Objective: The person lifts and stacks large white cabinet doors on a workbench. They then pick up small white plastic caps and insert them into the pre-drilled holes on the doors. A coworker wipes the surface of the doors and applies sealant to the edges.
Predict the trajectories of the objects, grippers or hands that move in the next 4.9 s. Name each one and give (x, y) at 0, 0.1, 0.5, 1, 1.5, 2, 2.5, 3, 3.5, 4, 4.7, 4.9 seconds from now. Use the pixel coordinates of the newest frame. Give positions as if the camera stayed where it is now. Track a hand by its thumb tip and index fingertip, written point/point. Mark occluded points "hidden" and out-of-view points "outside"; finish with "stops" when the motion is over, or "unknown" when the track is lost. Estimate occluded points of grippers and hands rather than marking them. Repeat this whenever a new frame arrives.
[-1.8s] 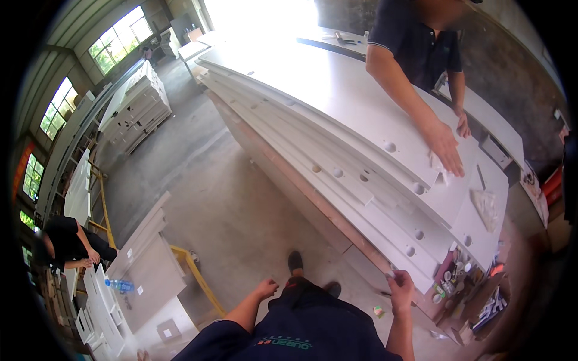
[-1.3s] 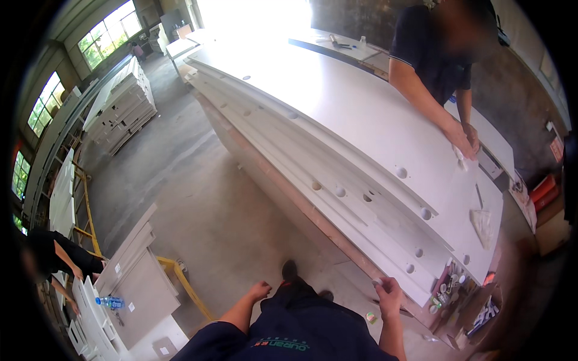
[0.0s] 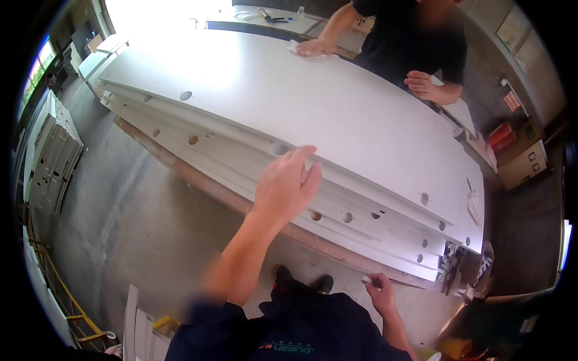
small white plastic cap: (366, 280) (365, 279) (370, 277) (374, 273) (376, 271) (378, 269) (378, 272) (375, 274) (378, 275) (391, 261) (438, 269) (437, 269)
left hand: (316, 167)/(310, 153) (314, 136)/(305, 124) (304, 118)/(303, 120) (305, 142)/(312, 129) (267, 288)/(265, 286) (269, 290)/(268, 289) (271, 296)/(269, 295) (270, 292)/(268, 291) (270, 291)/(267, 289) (265, 291)/(265, 290) (263, 285)/(262, 285) (266, 285)/(264, 285)
right hand: (368, 284)/(370, 278) (368, 283)/(371, 277) (372, 282)/(374, 276) (375, 278)/(377, 272) (378, 275)/(380, 269) (382, 275)/(383, 268) (381, 276)/(382, 269) (379, 278)/(379, 272) (382, 279)/(382, 273) (392, 267)/(394, 260) (439, 271)/(441, 270) (440, 270)/(441, 268)

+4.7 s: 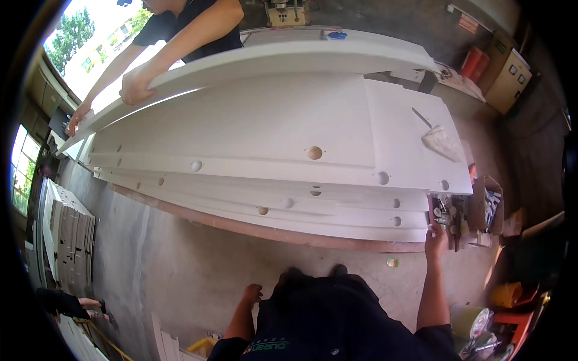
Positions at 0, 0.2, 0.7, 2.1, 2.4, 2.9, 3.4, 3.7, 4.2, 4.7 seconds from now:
left hand: (260, 287)/(262, 288) (261, 286)/(261, 287) (266, 298)/(267, 298) (235, 296)/(237, 294) (210, 291)/(214, 289) (178, 289)/(182, 288) (158, 266)/(162, 267) (152, 252)/(155, 253) (151, 232)/(155, 233) (160, 233)/(164, 235)
right hand: (432, 231)/(434, 229) (437, 229)/(438, 226) (435, 230)/(435, 228) (234, 250)/(226, 245) (190, 254)/(184, 250) (144, 220)/(139, 217) (137, 216)/(136, 212) (136, 215)/(137, 211) (150, 215)/(152, 210) (159, 213)/(161, 209)

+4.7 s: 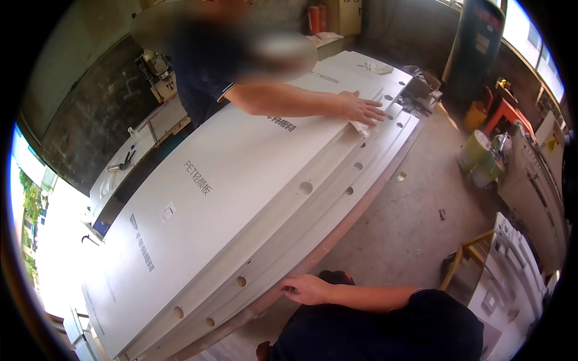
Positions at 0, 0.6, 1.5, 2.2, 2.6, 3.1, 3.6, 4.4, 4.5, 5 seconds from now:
left hand: (265, 341)/(268, 340) (270, 347)/(273, 345) (247, 357)/(249, 353) outside/(207, 360) outside/(194, 357) (190, 360)/(190, 351) (163, 349)/(164, 338) (156, 312)/(170, 313) (157, 311)/(170, 312) (165, 312)/(171, 303)
right hand: (289, 294)/(284, 290) (284, 306)/(280, 301) (266, 329)/(262, 324) (212, 330)/(203, 321) (174, 320)/(170, 321) (189, 344)/(173, 339) (160, 280)/(148, 273) (150, 166)/(164, 160) (140, 157)/(154, 156) (163, 166)/(170, 161)

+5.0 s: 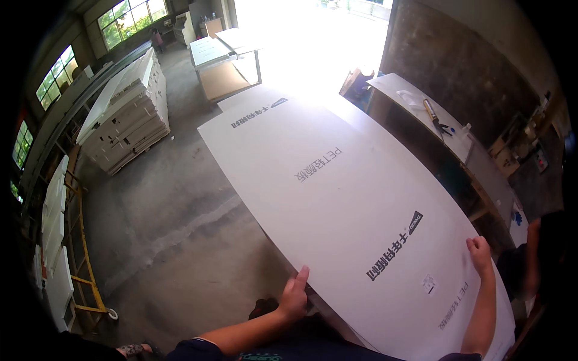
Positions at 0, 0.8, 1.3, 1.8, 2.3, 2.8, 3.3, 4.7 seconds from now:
large white cabinet door: (423, 284) (425, 281) (424, 270) (427, 278) (425, 287) (422, 291) (375, 235) (286, 69)
left hand: (311, 271)/(320, 271) (331, 278)/(339, 272) (329, 270)/(340, 264) (323, 279)/(338, 275) (317, 277)/(333, 275) (298, 260)/(318, 262) (232, 163)/(250, 175) (236, 60)/(245, 65)
right hand: (468, 240)/(471, 247) (472, 240)/(473, 247) (476, 234)/(475, 230) (485, 228)/(484, 231) (487, 232)/(479, 246) (491, 234)/(484, 248) (462, 169)/(458, 202) (330, 48)/(334, 61)

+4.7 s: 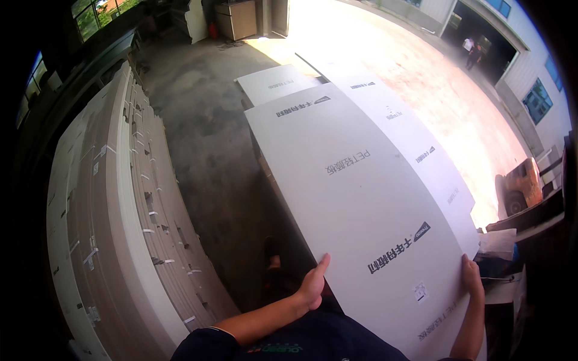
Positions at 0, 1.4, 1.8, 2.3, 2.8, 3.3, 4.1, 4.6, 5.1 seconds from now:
large white cabinet door: (414, 291) (370, 223) (367, 223) (344, 214) (330, 196) (363, 223) (378, 273) (376, 274) (378, 251)
left hand: (327, 255)/(344, 262) (283, 175)/(297, 187) (282, 174)/(297, 189) (257, 197)/(260, 209) (262, 179)/(260, 186) (288, 182)/(282, 188) (309, 157)/(289, 165) (302, 168)/(279, 176) (280, 174)/(275, 182)
right hand: (466, 254)/(458, 265) (421, 191)/(418, 209) (418, 191)/(416, 206) (392, 239)/(403, 234) outside outside outside/(393, 360) outside/(392, 358) outside/(383, 359)

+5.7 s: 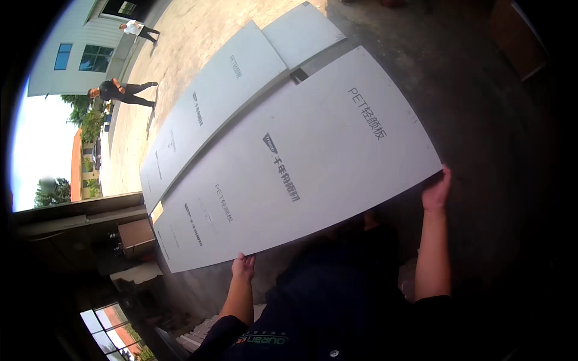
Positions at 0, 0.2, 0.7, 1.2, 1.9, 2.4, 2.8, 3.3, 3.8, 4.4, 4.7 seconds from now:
large white cabinet door: (211, 218) (194, 231) (214, 220) (186, 261) (175, 270) (176, 270) (176, 269) (173, 268) stops
left hand: (238, 253)/(244, 250) (234, 256)/(239, 256) (233, 290)/(240, 288) (236, 313)/(240, 310) (169, 281)/(179, 281) (167, 279)/(174, 278) (169, 278)/(177, 278) (168, 280)/(176, 279) (169, 279)/(176, 278) (208, 303)/(210, 303) (213, 292)/(216, 293)
right hand: (443, 166)/(434, 157) (433, 178)/(424, 172) (305, 185)/(307, 174) (188, 262)/(184, 258) (180, 262)/(178, 258) (183, 265)/(181, 256) (182, 267)/(182, 256) (184, 269)/(182, 258) (185, 268)/(182, 257) (202, 286)/(203, 283) (248, 306)/(249, 307)

